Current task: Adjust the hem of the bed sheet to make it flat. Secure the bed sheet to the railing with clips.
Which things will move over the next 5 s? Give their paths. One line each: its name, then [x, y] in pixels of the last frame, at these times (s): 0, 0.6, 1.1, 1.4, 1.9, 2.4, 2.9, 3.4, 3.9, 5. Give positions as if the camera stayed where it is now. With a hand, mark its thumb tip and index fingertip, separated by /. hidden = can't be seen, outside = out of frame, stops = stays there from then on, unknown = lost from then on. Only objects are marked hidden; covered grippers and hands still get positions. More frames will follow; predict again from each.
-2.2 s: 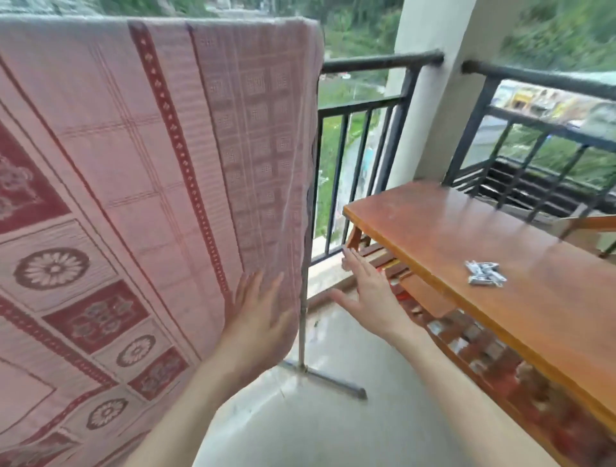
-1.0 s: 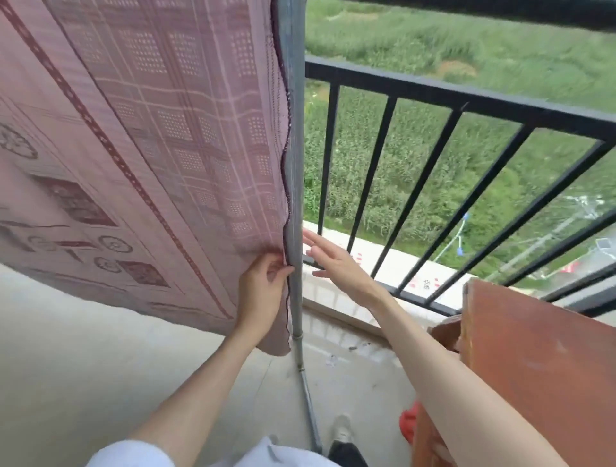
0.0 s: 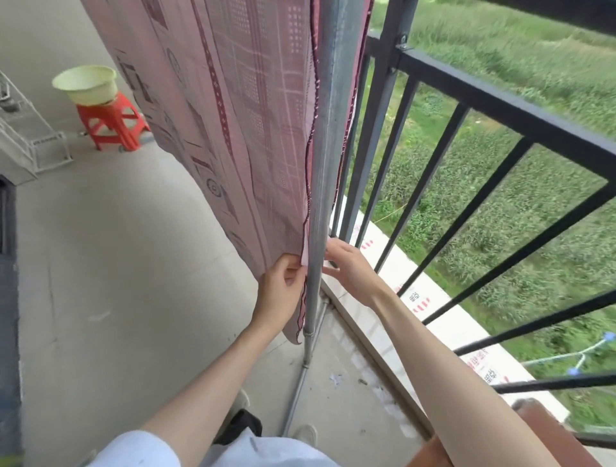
pink patterned bed sheet: [231, 135] [222, 127] [205, 117] [198, 116] [180, 106] [174, 103] [172, 77] [200, 152] stops
gray plastic clip: outside outside outside outside outside outside outside outside outside [43, 192]
gray plastic clip: outside outside outside outside outside outside outside outside outside [170, 297]
left hand: [304, 266]/[307, 265] [292, 272]/[294, 275] [277, 265]/[277, 269] [264, 256]/[266, 258] [238, 237]/[239, 237] [227, 231]/[228, 231] [234, 248]/[241, 232] [216, 287]/[257, 278] [143, 434]/[176, 449] [158, 254]/[167, 257]
right hand: [317, 239]/[305, 252] [322, 235]/[317, 247] [275, 245]/[273, 244] [262, 241]/[264, 236] [255, 243]/[253, 227] [262, 222]/[260, 236] [241, 233]/[240, 224] [244, 317]/[283, 315] outside [150, 263]/[174, 265]

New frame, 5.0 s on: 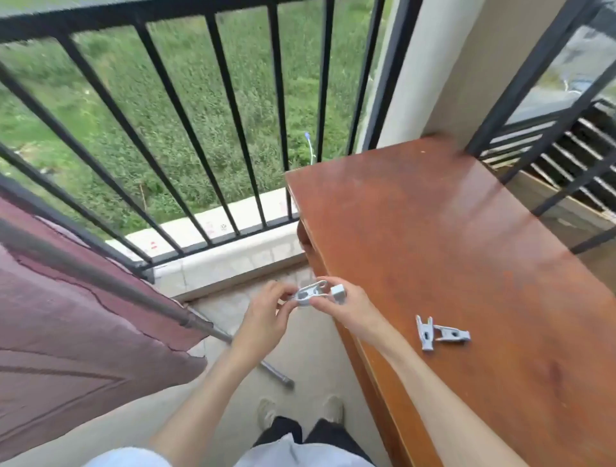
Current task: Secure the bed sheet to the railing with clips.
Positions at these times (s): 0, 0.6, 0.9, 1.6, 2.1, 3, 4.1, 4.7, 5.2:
pink patterned bed sheet: [77, 327] [77, 327] outside hidden hidden outside outside outside hidden
gray plastic clip: [310, 293] outside outside outside outside outside hidden hidden hidden
gray plastic clip: [338, 293] outside outside outside outside outside outside outside outside
left hand: [294, 301]/[297, 294] outside outside outside outside outside outside outside outside
right hand: [311, 300]/[314, 281] outside outside outside outside outside outside outside outside

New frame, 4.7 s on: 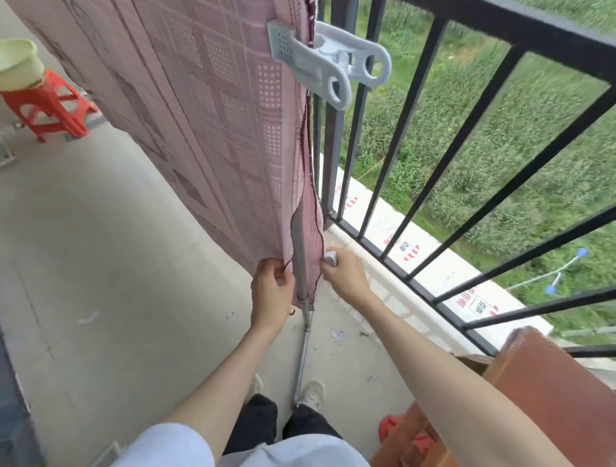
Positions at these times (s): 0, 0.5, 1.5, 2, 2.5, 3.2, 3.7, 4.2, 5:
pink patterned bed sheet: [193, 116] [141, 119] outside outside outside outside outside stops
gray plastic clip: [330, 258] [287, 300] [207, 364] [150, 384] [115, 412] [202, 328] [235, 245] stops
gray plastic clip: hidden hidden hidden hidden hidden hidden hidden outside [375, 414]
left hand: [286, 269]/[288, 275] [272, 290]/[270, 285] [149, 329]/[150, 346] [94, 368]/[100, 383] [71, 380]/[77, 401] [174, 312]/[176, 328] [261, 355]/[285, 326] outside [353, 404]/[374, 397]
right hand: [326, 265]/[327, 272] [277, 310]/[260, 293] [184, 389]/[185, 387] [114, 413]/[115, 406] [86, 448]/[78, 449] [205, 327]/[171, 354] [318, 371]/[361, 354] outside outside

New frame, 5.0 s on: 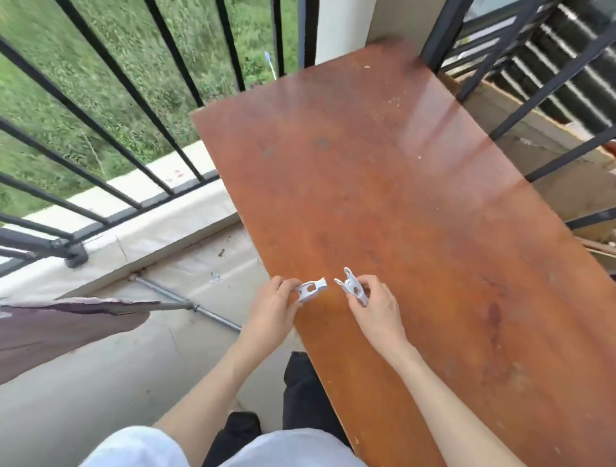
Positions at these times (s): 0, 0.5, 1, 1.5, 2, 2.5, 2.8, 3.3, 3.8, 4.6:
pink patterned bed sheet: [58, 332] [58, 332] [58, 332] [58, 332] [58, 332] [58, 332] [58, 332] [58, 332] [58, 332] outside
gray plastic clip: [310, 289] outside hidden hidden hidden hidden hidden hidden outside outside
gray plastic clip: [352, 286] outside hidden hidden hidden hidden hidden hidden outside outside
left hand: [299, 303]/[299, 286] outside unknown
right hand: [352, 294]/[353, 282] outside unknown

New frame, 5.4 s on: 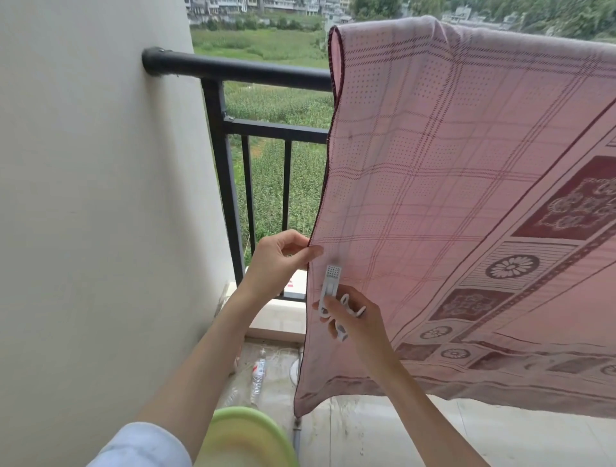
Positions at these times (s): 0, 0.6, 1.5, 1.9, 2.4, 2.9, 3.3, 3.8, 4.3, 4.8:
pink patterned bed sheet: [462, 226] outside outside outside outside outside outside outside outside outside
gray plastic clip: [329, 289] [446, 344] outside outside stops
gray plastic clip: [347, 315] [532, 419] outside outside outside outside outside outside outside outside
left hand: [321, 251]/[318, 251] [493, 302]/[468, 307] outside outside outside outside outside outside outside outside
right hand: [324, 298]/[319, 295] [471, 368]/[446, 358] outside outside outside outside outside outside outside outside

